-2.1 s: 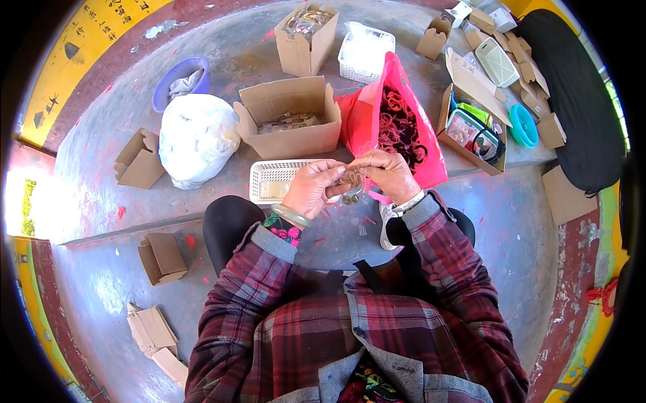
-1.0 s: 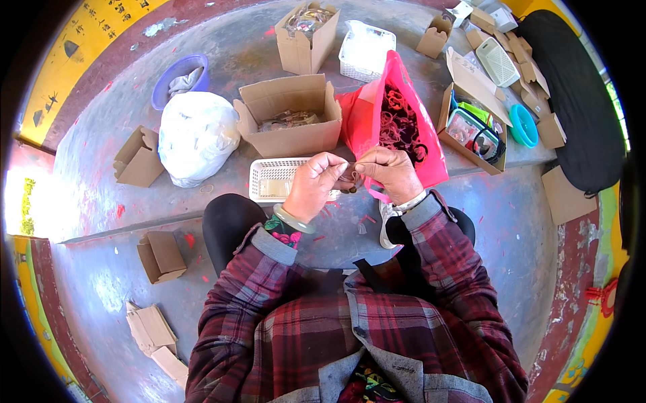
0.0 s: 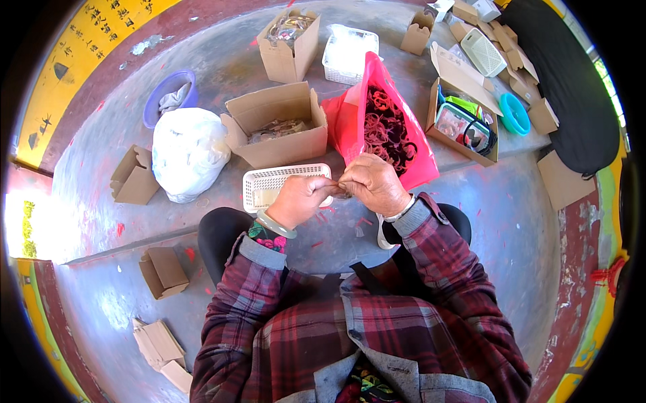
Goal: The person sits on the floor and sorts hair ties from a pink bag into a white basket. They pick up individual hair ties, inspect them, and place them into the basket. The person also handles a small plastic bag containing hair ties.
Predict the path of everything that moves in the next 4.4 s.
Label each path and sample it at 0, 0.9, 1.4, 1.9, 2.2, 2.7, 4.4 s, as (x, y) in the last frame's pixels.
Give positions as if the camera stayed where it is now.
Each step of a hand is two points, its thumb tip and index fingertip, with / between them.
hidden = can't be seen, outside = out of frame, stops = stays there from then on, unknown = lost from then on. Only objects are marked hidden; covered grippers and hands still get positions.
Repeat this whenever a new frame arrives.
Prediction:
small clear packet with brown beaded hair ties: (339, 189) (337, 185) (336, 186) (342, 191) (310, 169) hidden hidden
left hand: (334, 189)/(335, 186) (328, 172)/(337, 173) (328, 172)/(337, 173) (331, 182)/(333, 186) (297, 162)/(303, 165) (244, 148)/(247, 146) (302, 187)/(302, 189)
right hand: (345, 183)/(347, 182) (347, 173)/(346, 175) (344, 171)/(341, 176) (344, 178)/(346, 182) (351, 162)/(350, 173) (351, 163)/(349, 175) (341, 177)/(344, 189)

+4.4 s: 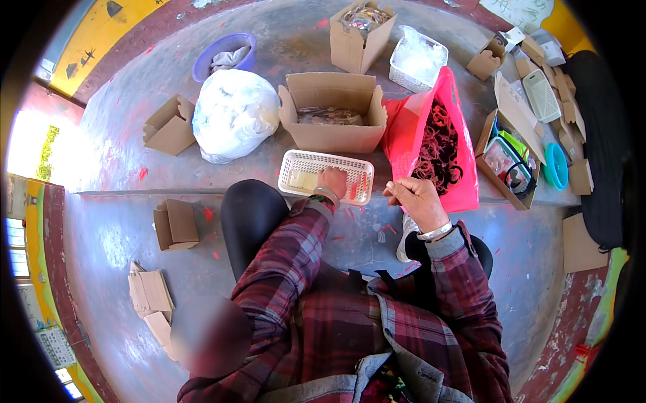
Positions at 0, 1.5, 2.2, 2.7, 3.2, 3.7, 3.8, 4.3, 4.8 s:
small clear plastic bag with red strip: hidden (380, 144) (384, 172) (378, 166) (379, 166) (379, 164) (378, 164) (378, 163) (377, 173)
left hand: (341, 179)/(341, 181) (374, 156)/(372, 158) (384, 172)/(388, 177) (372, 169)/(379, 174) (373, 169)/(381, 175) (373, 168)/(382, 175) (373, 168)/(382, 174) (375, 170)/(387, 176) (376, 173)/(379, 170)
right hand: (391, 184)/(389, 196) (396, 179)/(399, 177) (387, 188)/(385, 189) (383, 187)/(381, 189) (385, 188)/(385, 191) (384, 189)/(387, 194) (384, 189)/(385, 192) (388, 187)/(386, 189) (404, 177)/(410, 181)

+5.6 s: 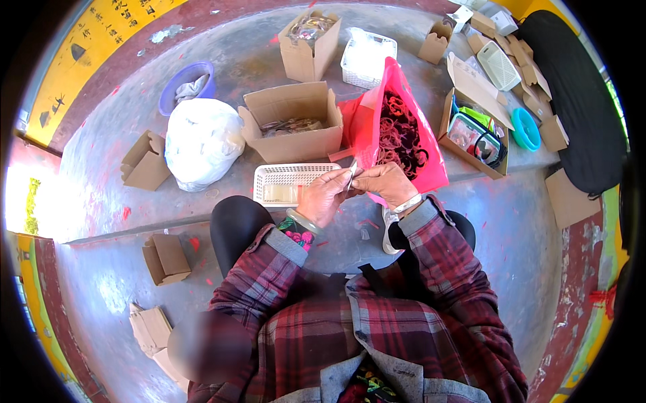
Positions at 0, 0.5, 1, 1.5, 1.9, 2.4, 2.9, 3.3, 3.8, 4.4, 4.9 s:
small clear plastic bag with red strip: (346, 169) (344, 169) (339, 168) (338, 164) (339, 166) (335, 163) (344, 172) (365, 202) (342, 168) (344, 173) (348, 172)
left hand: (345, 171)/(358, 169) (344, 173)/(355, 170) (340, 173)/(345, 171) (341, 171)/(347, 170) (343, 174)/(349, 172) (340, 175)/(338, 174) (344, 178)/(339, 168) (360, 195)/(368, 187) (341, 173)/(348, 174) (344, 176)/(346, 180) (343, 174)/(342, 172)
right hand: (355, 182)/(352, 183) (352, 183)/(352, 184) (349, 189)/(348, 188) (348, 193)/(345, 190) (348, 189)/(347, 187) (350, 176)/(351, 174) (347, 173)/(349, 176) (377, 202)/(378, 201) (372, 175)/(378, 182) (370, 175)/(374, 183) (377, 159)/(376, 155)

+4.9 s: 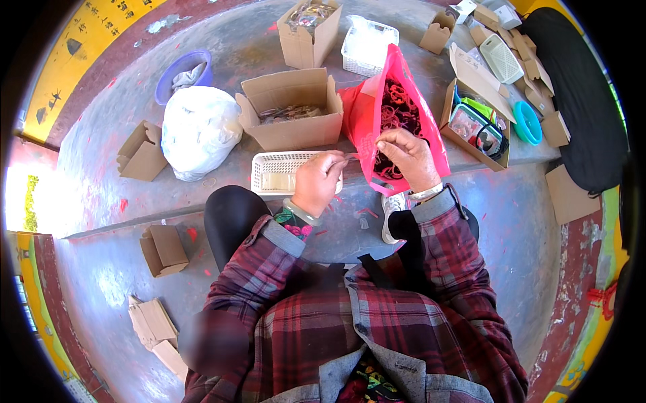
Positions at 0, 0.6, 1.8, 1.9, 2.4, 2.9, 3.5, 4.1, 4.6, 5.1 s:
small clear plastic bag with red strip: (348, 159) (355, 166) (345, 181) (345, 181) (346, 178) (350, 189) (341, 181) (341, 176) (317, 153) (331, 163)
left hand: (343, 161)/(341, 160) (353, 175)/(351, 159) (354, 195)/(357, 186) (354, 196)/(359, 187) (352, 197)/(358, 192) (349, 201)/(352, 194) (345, 188)/(352, 175) (340, 172)/(347, 170) (316, 152)/(325, 148) (330, 161)/(337, 160)
right hand: (378, 147)/(377, 143) (365, 170)/(357, 160) (352, 188)/(344, 184) (351, 191)/(343, 191) (350, 179)/(349, 189) (344, 204)/(346, 208) (351, 184)/(355, 185) (344, 194)/(346, 188) (392, 132)/(388, 133) (347, 132)/(338, 122)

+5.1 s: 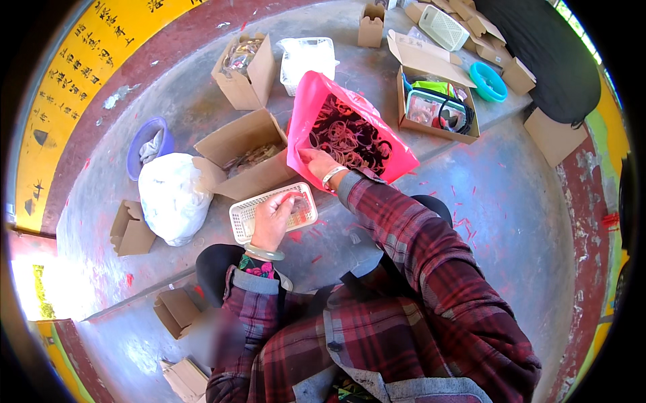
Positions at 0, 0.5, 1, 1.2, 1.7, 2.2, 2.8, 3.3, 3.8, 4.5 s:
blue hair tie: hidden hidden hidden hidden (367, 133) (352, 141) (326, 172) (316, 183) (313, 184) (304, 196)
left hand: (290, 199)/(297, 195) (293, 201)/(299, 197) (296, 198)/(302, 195) (285, 205)/(291, 201) (292, 201)/(297, 197) (296, 202)/(304, 198) (301, 203)/(311, 197) (295, 199)/(305, 193) (299, 200)/(306, 193) (299, 203)/(301, 201)
right hand: (306, 160)/(295, 153) (325, 149)/(323, 151) (353, 152)/(350, 149) (360, 144)/(359, 141) (365, 138)/(360, 130) (353, 126)/(351, 122) (317, 177)/(311, 173) (316, 157)/(311, 170) (308, 186)/(307, 188) (306, 198)/(302, 191)

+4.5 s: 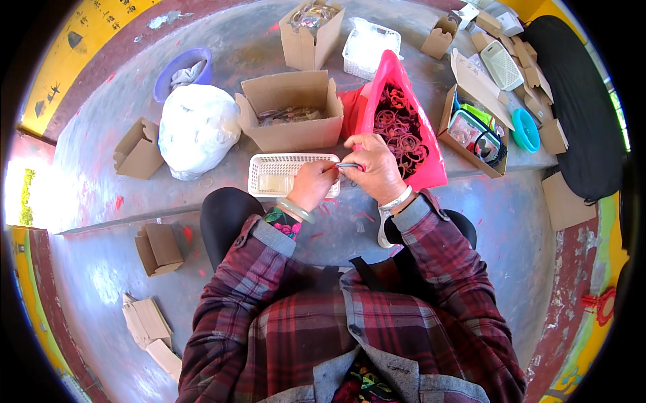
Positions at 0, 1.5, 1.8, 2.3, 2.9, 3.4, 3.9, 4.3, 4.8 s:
small clear plastic bag with red strip: (334, 169) (336, 146) (315, 149) (313, 141) (301, 142) (296, 142) (298, 143) (306, 147) (308, 147)
blue hair tie: (348, 166) (373, 140) (346, 155) (320, 150) (324, 163) (322, 164) (320, 165) (322, 167) (324, 170)
left hand: (333, 172)/(334, 172) (313, 143)/(322, 139) (321, 147)/(333, 134) (296, 134)/(308, 123) (289, 129)/(324, 129) (297, 133)/(326, 133) (299, 134)/(330, 133) (312, 140)/(334, 140) (316, 141)/(339, 143)
right hand: (349, 169)/(348, 161) (366, 144)/(366, 143) (343, 150)/(336, 151) (346, 164)/(342, 154) (329, 189)/(325, 164) (325, 192)/(321, 162) (324, 187)/(319, 157) (324, 186)/(319, 151) (327, 189)/(317, 151)

